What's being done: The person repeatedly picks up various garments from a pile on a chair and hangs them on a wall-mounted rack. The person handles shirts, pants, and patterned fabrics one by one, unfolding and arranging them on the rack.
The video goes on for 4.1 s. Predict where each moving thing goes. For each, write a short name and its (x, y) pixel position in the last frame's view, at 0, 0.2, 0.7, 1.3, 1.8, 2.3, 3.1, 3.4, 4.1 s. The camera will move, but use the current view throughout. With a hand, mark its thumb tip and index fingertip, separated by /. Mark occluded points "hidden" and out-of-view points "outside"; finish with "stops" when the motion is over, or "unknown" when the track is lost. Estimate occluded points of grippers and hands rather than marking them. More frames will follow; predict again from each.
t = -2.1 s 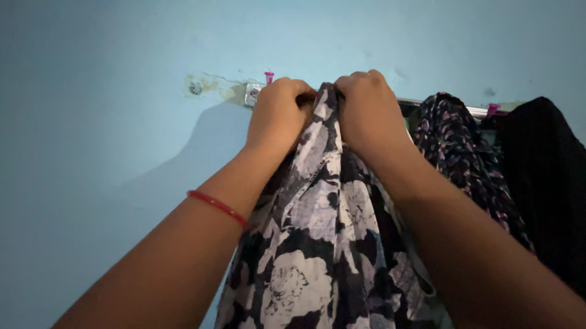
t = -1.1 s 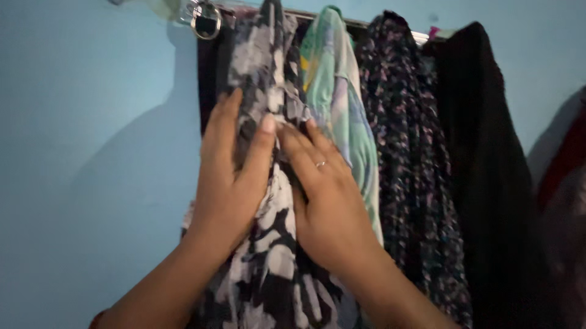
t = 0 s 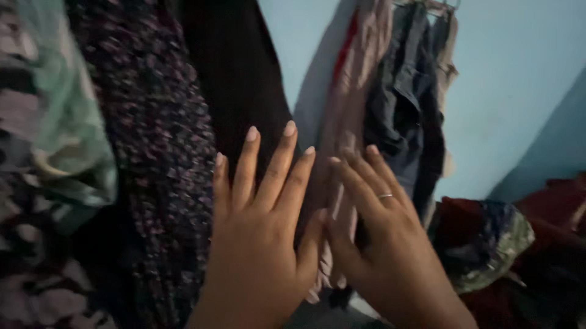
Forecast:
left hand: (320, 213)/(307, 153) (402, 225)/(379, 169) (500, 211)/(485, 168) outside/(563, 183) outside outside/(577, 273) (565, 313)/(546, 291) (563, 309)/(544, 289) (556, 299)/(539, 283)
right hand: (330, 222)/(337, 161) (402, 234)/(412, 176) (501, 220)/(509, 177) (581, 222)/outside outside outside (528, 302)/(559, 286) (526, 300)/(551, 285) (534, 309)/(533, 302)

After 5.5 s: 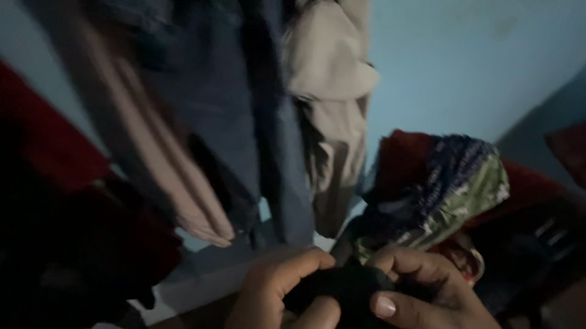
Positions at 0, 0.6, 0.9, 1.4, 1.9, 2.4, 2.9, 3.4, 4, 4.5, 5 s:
dark green garment: (343, 292) (146, 324) outside outside outside outside outside outside outside outside outside
left hand: (329, 287)/(336, 296) outside unknown
right hand: (381, 284)/(372, 287) outside outside unknown

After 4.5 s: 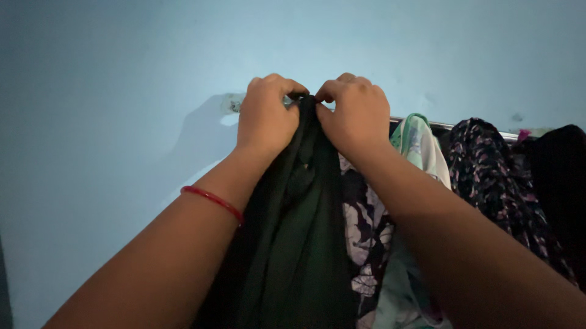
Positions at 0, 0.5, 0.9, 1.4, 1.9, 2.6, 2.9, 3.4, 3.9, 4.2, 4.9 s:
dark green garment: (293, 238) (291, 272) (251, 262) (251, 262) hidden hidden hidden hidden hidden hidden hidden
left hand: (295, 101)/(303, 93) (313, 132)/(305, 100) (355, 192)/(355, 143) outside unknown
right hand: (320, 105)/(321, 101) (316, 138)/(316, 127) (349, 218)/(350, 172) outside unknown

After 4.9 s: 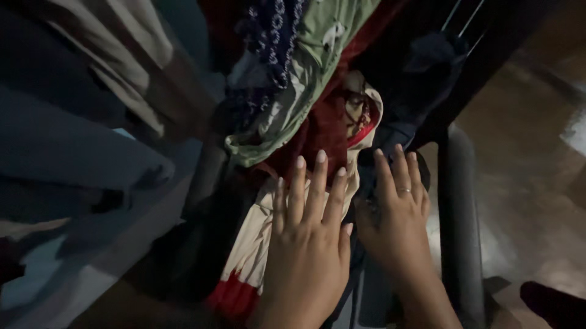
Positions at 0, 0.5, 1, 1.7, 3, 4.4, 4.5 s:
cream top with red trim: (261, 224) (261, 224) (354, 175) (353, 174) hidden hidden hidden
left hand: (353, 224)/(342, 169) (352, 186)/(344, 143) (352, 174)/(343, 130) (282, 201)/(282, 93) unknown
right hand: (361, 204)/(380, 154) (347, 157)/(368, 124) (357, 152)/(380, 134) (397, 166)/(383, 144) unknown

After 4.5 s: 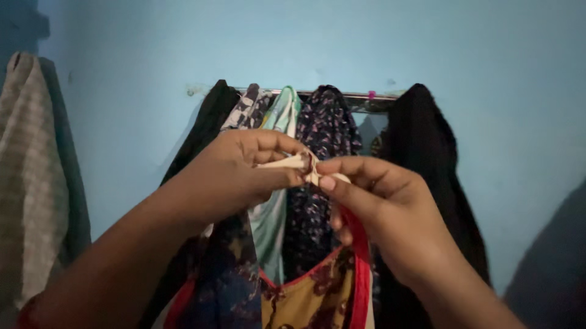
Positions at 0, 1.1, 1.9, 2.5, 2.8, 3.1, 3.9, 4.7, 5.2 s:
cream top with red trim: (284, 288) (238, 175) (231, 171) (211, 172) (192, 176) (192, 176) hidden hidden hidden
left hand: (302, 177)/(313, 162) (275, 83)/(279, 80) (269, 99)/(276, 95) (276, 113)/(265, 87) (275, 133)/(260, 98) (285, 170)/(278, 130) outside unknown
right hand: (330, 183)/(320, 175) (285, 80)/(285, 78) (293, 95)/(288, 88) (284, 134)/(288, 114) (281, 156)/(286, 124) (302, 182)/(318, 143) outside unknown

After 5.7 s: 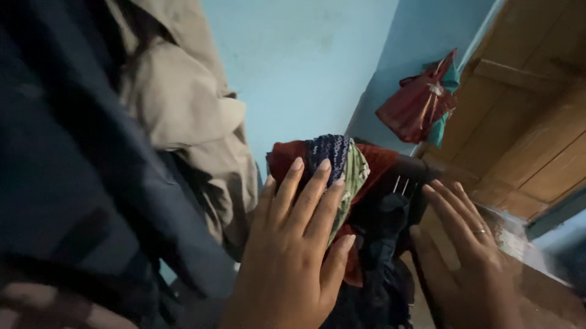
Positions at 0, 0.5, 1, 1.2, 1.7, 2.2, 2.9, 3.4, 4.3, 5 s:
dark navy pants: (385, 256) (385, 256) (385, 256) (392, 234) (392, 241) (402, 251) hidden hidden outside outside
left hand: (351, 238)/(336, 182) (412, 233)/(399, 200) (418, 225)/(407, 198) (418, 218)/(407, 194) (418, 214)/(407, 193) (419, 211)/(406, 188) (321, 184)/(313, 153) outside unknown
right hand: (416, 233)/(431, 190) (441, 231)/(447, 208) (416, 216)/(417, 197) (411, 215)/(409, 197) (410, 212)/(411, 207) (413, 221)/(416, 210) (343, 219)/(351, 205) (2, 179)/(10, 148) unknown

